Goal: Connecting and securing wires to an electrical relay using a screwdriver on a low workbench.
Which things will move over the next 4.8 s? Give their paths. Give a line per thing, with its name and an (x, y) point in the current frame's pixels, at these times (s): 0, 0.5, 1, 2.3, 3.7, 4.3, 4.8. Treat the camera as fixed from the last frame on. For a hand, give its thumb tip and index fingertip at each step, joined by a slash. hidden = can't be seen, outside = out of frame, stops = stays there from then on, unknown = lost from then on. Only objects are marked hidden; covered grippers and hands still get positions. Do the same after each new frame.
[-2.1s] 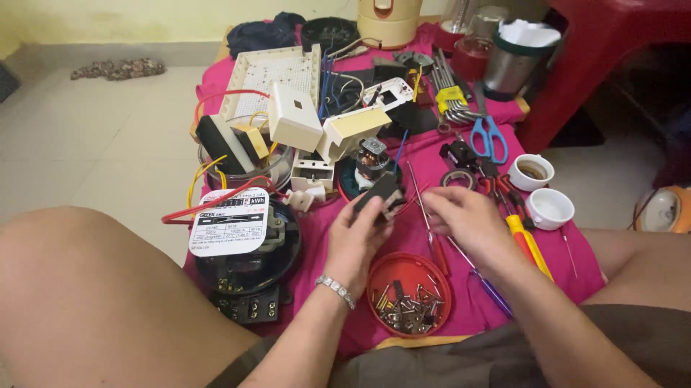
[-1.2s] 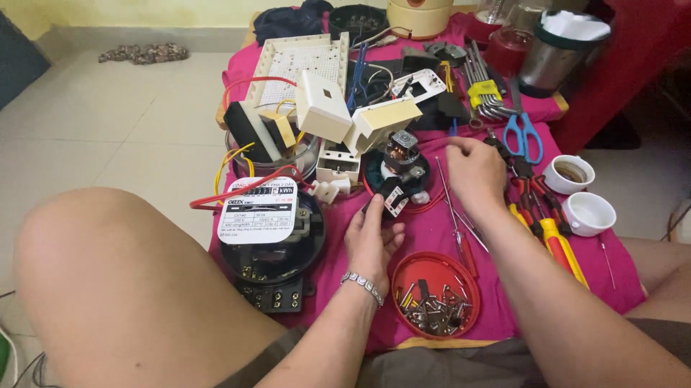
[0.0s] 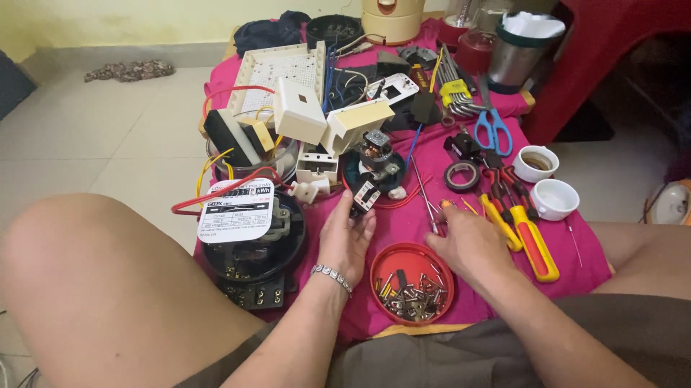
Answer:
black relay with white label: (364, 196) (359, 195) (367, 199) (374, 188) (402, 198) stops
long red-handled screwdriver: (431, 217) (458, 222) (444, 259) (447, 259) (448, 264) (450, 273) (450, 278)
left hand: (349, 189)/(353, 200) (336, 195)/(346, 204) (340, 203)/(356, 200) (354, 195)/(360, 188) (384, 204)/(389, 194) stops
right hand: (427, 237)/(440, 227) (468, 242)/(459, 219) (452, 273)/(445, 262) (459, 271)/(452, 264) (452, 267)/(438, 280) (449, 271)/(437, 276) (445, 273)/(437, 270)

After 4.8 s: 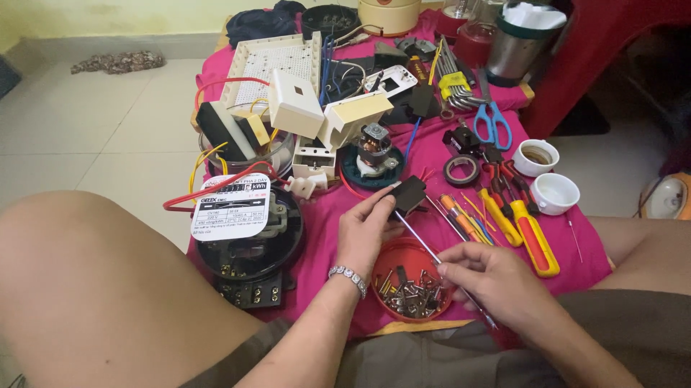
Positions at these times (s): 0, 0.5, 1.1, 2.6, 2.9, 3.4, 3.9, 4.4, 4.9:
black relay with white label: (408, 195) (373, 181) (365, 178) (373, 180) stops
long red-handled screwdriver: (451, 276) (479, 254) (451, 249) stops
left hand: (389, 201)/(394, 190) (352, 187)/(358, 187) (349, 188)/(357, 196) (359, 187)/(367, 197) (357, 193)/(370, 195) stops
right hand: (447, 271)/(438, 268) (474, 234)/(476, 229) (480, 222)/(477, 213) (469, 239)/(464, 231) (492, 222)/(496, 216) (518, 215)/(513, 212) (513, 223)/(522, 209) (486, 228)/(487, 224) (487, 230)/(482, 225)

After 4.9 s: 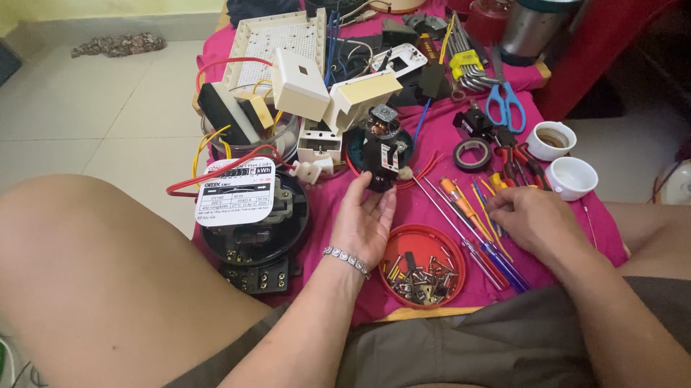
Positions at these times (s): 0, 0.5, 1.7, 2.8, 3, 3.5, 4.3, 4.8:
black relay with white label: (381, 164) (380, 164) (384, 160) (399, 153) (396, 151) (408, 196) (417, 201) (414, 198)
long red-handled screwdriver: (461, 236) (461, 236) (461, 236) (461, 236) (461, 236) (461, 236) (456, 204) (457, 218)
short yellow wire: (486, 212) (474, 197) (398, 220) (405, 222) (392, 222) (369, 245) hidden hidden
left hand: (365, 176)/(380, 179) (368, 172)/(375, 181) (371, 172)/(389, 180) (389, 170)/(388, 163) (382, 171)/(378, 162) (399, 210)/(393, 192) (401, 213)/(399, 199) (398, 209)/(395, 197)
right hand: (499, 216)/(493, 211) (472, 217)/(479, 215) (409, 226)/(409, 230) (401, 220)/(401, 222) (430, 212)/(429, 208) (458, 233)/(463, 233) (434, 217)/(438, 197) (440, 241)/(446, 226)

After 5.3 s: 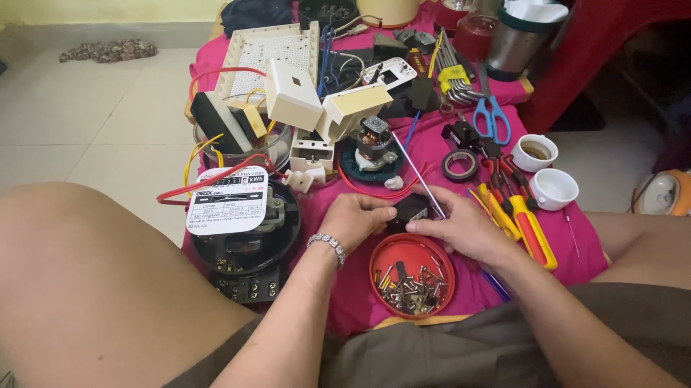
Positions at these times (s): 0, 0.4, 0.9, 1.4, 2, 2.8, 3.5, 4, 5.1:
black relay with white label: (409, 212) (421, 204) (425, 195) (418, 195) (415, 194) (407, 193) (406, 194) (397, 201) (386, 207)
long red-handled screwdriver: (438, 207) (456, 195) (462, 192) (459, 192) (455, 192) (448, 193) (446, 195) (483, 239) (483, 261)
short yellow wire: hidden (372, 214) (377, 183) (361, 172) (365, 174) (357, 173) (349, 175) (346, 172) (382, 155)
left hand: (393, 215)/(390, 207) (374, 170)/(397, 187) (401, 186)/(397, 178) (377, 173)/(386, 171) (381, 175)/(390, 174) (383, 178)/(393, 178) (382, 180)/(387, 178) (375, 187)/(380, 183) (385, 181)/(382, 181)
right hand: (413, 230)/(416, 190) (429, 207)/(429, 187) (435, 194)/(439, 191) (426, 193)/(432, 188) (422, 193)/(430, 188) (412, 193)/(422, 189) (405, 193)/(421, 188) (479, 258)/(460, 219) (491, 284)/(471, 253)

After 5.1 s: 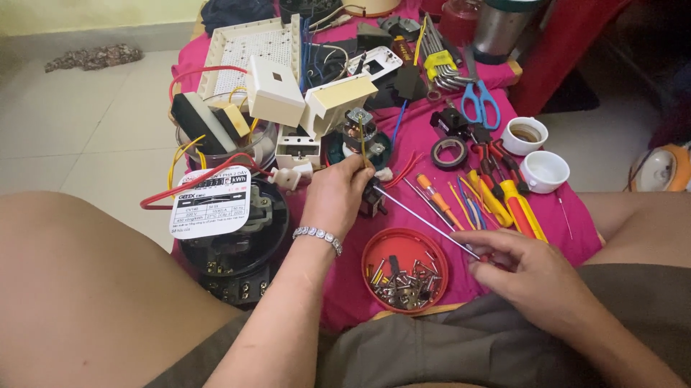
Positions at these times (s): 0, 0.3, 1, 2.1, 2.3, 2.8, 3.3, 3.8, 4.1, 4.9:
right hand: (478, 272)/(458, 242) (481, 269)/(458, 241) (481, 270)/(457, 240) (493, 247)/(478, 245) (480, 263)/(485, 246) (488, 258)/(488, 246) (486, 263)/(479, 248) (481, 260)/(471, 250) (493, 242)/(479, 257) (477, 268)/(469, 258)

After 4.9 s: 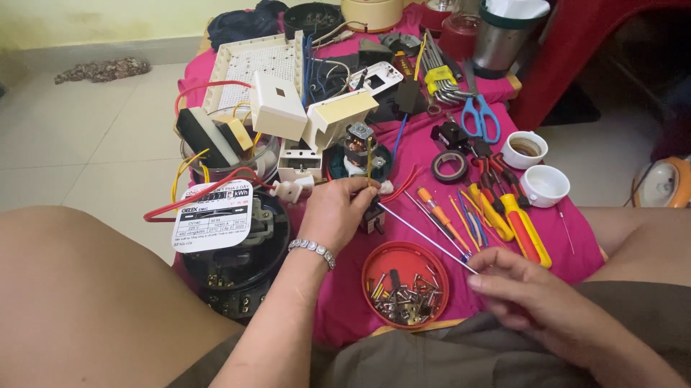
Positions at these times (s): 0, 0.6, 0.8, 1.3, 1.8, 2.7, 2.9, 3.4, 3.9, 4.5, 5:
long red-handled screwdriver: (470, 268) (467, 269) (465, 270) (464, 271) (462, 271) (459, 273) (459, 274) (456, 273) (450, 276) (431, 271) (427, 275)
short yellow wire: (369, 163) (372, 164) (372, 164) (373, 164) (374, 163) (364, 163) (369, 165) (364, 164) (364, 165) (338, 161) (340, 164)
left hand: (370, 192)/(373, 189) (370, 194)/(373, 190) (370, 193)/(373, 190) (372, 193)/(375, 189) (371, 192)/(374, 189) (366, 191)/(374, 189) (367, 192)/(370, 189) (364, 193)/(372, 193) (365, 194)/(372, 192) (356, 183)/(362, 189) (356, 186)/(363, 192)
right hand: (478, 282)/(470, 272) (477, 275)/(467, 271) (485, 261)/(466, 276) (484, 265)/(456, 276) (476, 278)/(457, 271) (462, 284)/(441, 259) (462, 285)/(442, 261) (460, 284)/(438, 262) (477, 279)/(439, 266) (441, 281)/(416, 260) (435, 278)/(405, 267)

